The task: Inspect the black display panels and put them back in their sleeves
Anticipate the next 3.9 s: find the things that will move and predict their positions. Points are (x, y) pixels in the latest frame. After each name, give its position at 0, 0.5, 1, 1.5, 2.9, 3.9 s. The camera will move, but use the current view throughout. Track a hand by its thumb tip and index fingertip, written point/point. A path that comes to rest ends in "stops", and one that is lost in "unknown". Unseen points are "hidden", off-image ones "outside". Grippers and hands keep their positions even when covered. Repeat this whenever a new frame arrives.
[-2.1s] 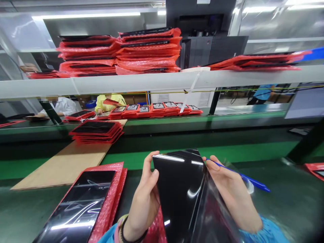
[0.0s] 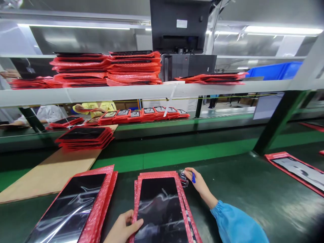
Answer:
blue pen: (193, 178) (195, 177) (216, 203) (207, 235) (231, 216) (199, 179)
black display panel: (160, 213) (156, 209) (122, 195) (84, 181) stops
red bubble sleeve: (161, 211) (155, 206) (129, 195) (86, 177) stops
black display panel: hidden (166, 214) (166, 214) (166, 214) (168, 208) (146, 161)
left hand: (144, 218)/(139, 224) (138, 207)/(139, 204) unknown
right hand: (184, 170)/(184, 170) (184, 170)/(184, 171) (195, 179)/(187, 180) (179, 234)/outside (212, 192)/(202, 200) (177, 160)/(182, 142)

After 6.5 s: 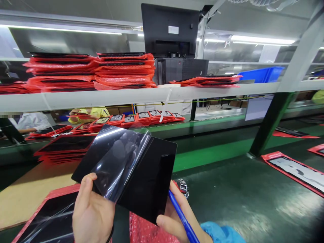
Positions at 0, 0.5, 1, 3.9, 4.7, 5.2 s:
blue pen: (182, 217) (213, 220) (216, 217) (207, 173) (207, 171) (200, 175)
black display panel: (129, 172) (131, 188) (137, 190) (169, 199) (162, 208) (166, 209)
left hand: (92, 174)/(96, 172) (95, 174)/(91, 182) (101, 178)/(102, 186) (145, 221)/(143, 176) (134, 186)/(137, 164) (151, 190)/(133, 162)
right hand: (162, 226)/(152, 177) (177, 208)/(168, 203) (174, 197)/(174, 203) (184, 166)/(190, 163) (186, 165)/(190, 159) (178, 165)/(183, 158)

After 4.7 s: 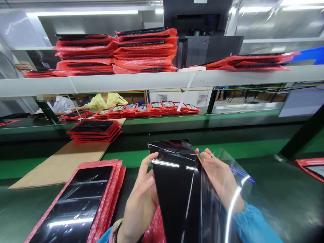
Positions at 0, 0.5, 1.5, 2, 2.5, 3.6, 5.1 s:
blue pen: (230, 168) (221, 171) (209, 177) (214, 219) (206, 223) (230, 241) (254, 231)
black display panel: (178, 196) (184, 199) (180, 215) (179, 220) (185, 223) (80, 212) (91, 188)
red bubble sleeve: (156, 228) (156, 228) (156, 228) (184, 222) (189, 224) (82, 210) (93, 190)
black display panel: hidden hidden hidden hidden hidden (175, 220) (179, 214)
left hand: (153, 171)/(154, 151) (169, 177)/(149, 149) unknown
right hand: (205, 158)/(210, 153) (196, 157)/(201, 151) (195, 171)/(193, 170) (197, 198)/(192, 192) (192, 214)/(187, 210) (197, 221)/(202, 229) (221, 204)/(211, 215)

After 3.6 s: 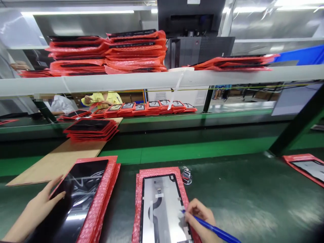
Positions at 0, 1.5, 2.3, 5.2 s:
blue pen: (212, 227) (231, 218) (214, 182) (218, 199)
black display panel: (73, 202) (74, 179) stops
red bubble sleeve: (76, 202) (74, 178) stops
black display panel: (163, 211) (167, 205) (158, 164) (142, 168)
left hand: (69, 186)/(66, 177) (158, 196)/(156, 178) (145, 156)/(138, 142) (113, 158)/(110, 163)
right hand: (183, 211)/(188, 218) (204, 195)/(196, 205) (183, 163)/(187, 173) (181, 178)/(178, 175)

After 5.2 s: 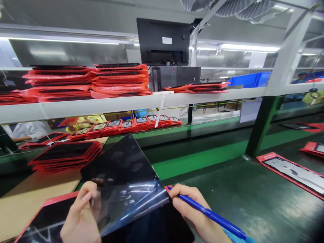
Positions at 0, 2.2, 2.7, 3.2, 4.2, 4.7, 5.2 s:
blue pen: (210, 214) (216, 193) (207, 187) (207, 184) (212, 179) (206, 176) (200, 173)
black display panel: (133, 196) (165, 202) (171, 199) (167, 206) (163, 216) (165, 218) (169, 219)
right hand: (174, 199)/(171, 196) (194, 187)/(202, 186) (188, 179)/(194, 173) (181, 172)/(188, 168) (189, 171)/(195, 162) (182, 169)/(186, 163) (178, 170)/(182, 160)

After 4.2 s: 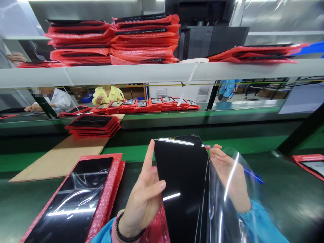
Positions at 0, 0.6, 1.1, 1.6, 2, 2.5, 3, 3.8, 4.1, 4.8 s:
blue pen: (246, 170) (236, 166) (227, 161) (211, 170) (206, 171) (213, 194) (201, 216) (207, 227) outside (216, 234)
black display panel: (182, 192) (184, 194) (188, 195) (177, 202) (172, 206) (172, 207) (166, 202) (101, 206) (73, 207) (73, 207)
red bubble sleeve: (158, 226) (158, 226) (158, 226) (158, 226) (158, 226) (158, 226) (175, 204) (97, 206) (76, 206) (76, 206)
left hand: (166, 178)/(151, 144) (164, 180)/(157, 143) (165, 172)/(154, 144) (158, 177)/(149, 162) (158, 186)/(155, 176) (143, 206)/(142, 204) (152, 198)/(150, 195) unknown
right hand: (216, 157)/(222, 148) (205, 153)/(210, 148) (200, 153)/(205, 144) (196, 163)/(198, 158) (195, 163)/(194, 164) (198, 178)/(196, 171) (190, 211)/(184, 205) (193, 214)/(192, 217) (189, 236)/outside (190, 222)/(198, 232)

